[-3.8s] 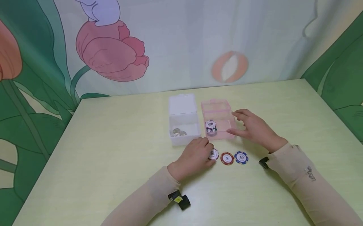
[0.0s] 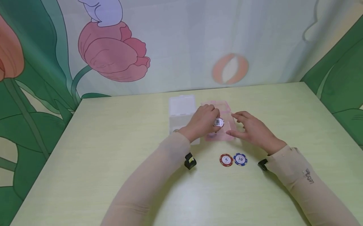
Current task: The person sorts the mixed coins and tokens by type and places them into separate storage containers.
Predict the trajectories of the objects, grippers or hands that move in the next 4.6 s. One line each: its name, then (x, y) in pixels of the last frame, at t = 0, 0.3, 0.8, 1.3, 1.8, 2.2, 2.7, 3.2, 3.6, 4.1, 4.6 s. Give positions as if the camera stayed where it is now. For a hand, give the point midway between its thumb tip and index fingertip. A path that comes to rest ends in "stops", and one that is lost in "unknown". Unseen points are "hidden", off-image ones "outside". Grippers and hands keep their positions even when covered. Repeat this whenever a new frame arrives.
white 100 poker chip: (218, 122) (219, 125) (221, 129) stops
left hand: (215, 123) (216, 124) (217, 123) (217, 121) (222, 123) (225, 134) (226, 148) (226, 154) stops

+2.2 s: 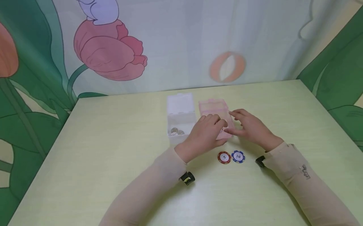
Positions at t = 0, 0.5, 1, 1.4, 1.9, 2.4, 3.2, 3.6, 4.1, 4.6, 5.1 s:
red 5 poker chip: (224, 158) (224, 158) (225, 158) (225, 157) (225, 158) (226, 157) (222, 141) (215, 128) (215, 121) (216, 121) (214, 123)
left hand: (222, 132) (224, 146) (224, 152) (224, 154) (224, 155) (224, 154) (219, 138) (213, 127) (214, 121) stops

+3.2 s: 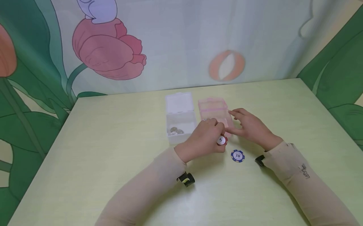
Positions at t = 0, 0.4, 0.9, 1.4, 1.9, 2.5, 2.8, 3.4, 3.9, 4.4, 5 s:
red 5 poker chip: (222, 141) (215, 127) (215, 120) (215, 120) (213, 122) stops
left hand: (218, 138) (213, 127) (214, 121) (214, 120) (215, 118) (213, 120) (216, 126) (225, 142) (234, 150) (234, 152) (233, 153)

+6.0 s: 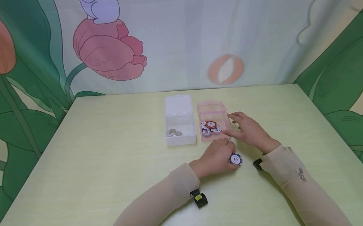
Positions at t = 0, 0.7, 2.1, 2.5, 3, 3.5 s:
blue 10 poker chip: (236, 159) (231, 155) (212, 124) (213, 125) (213, 135) (213, 135)
left hand: (230, 157) (226, 152) (209, 124) stops

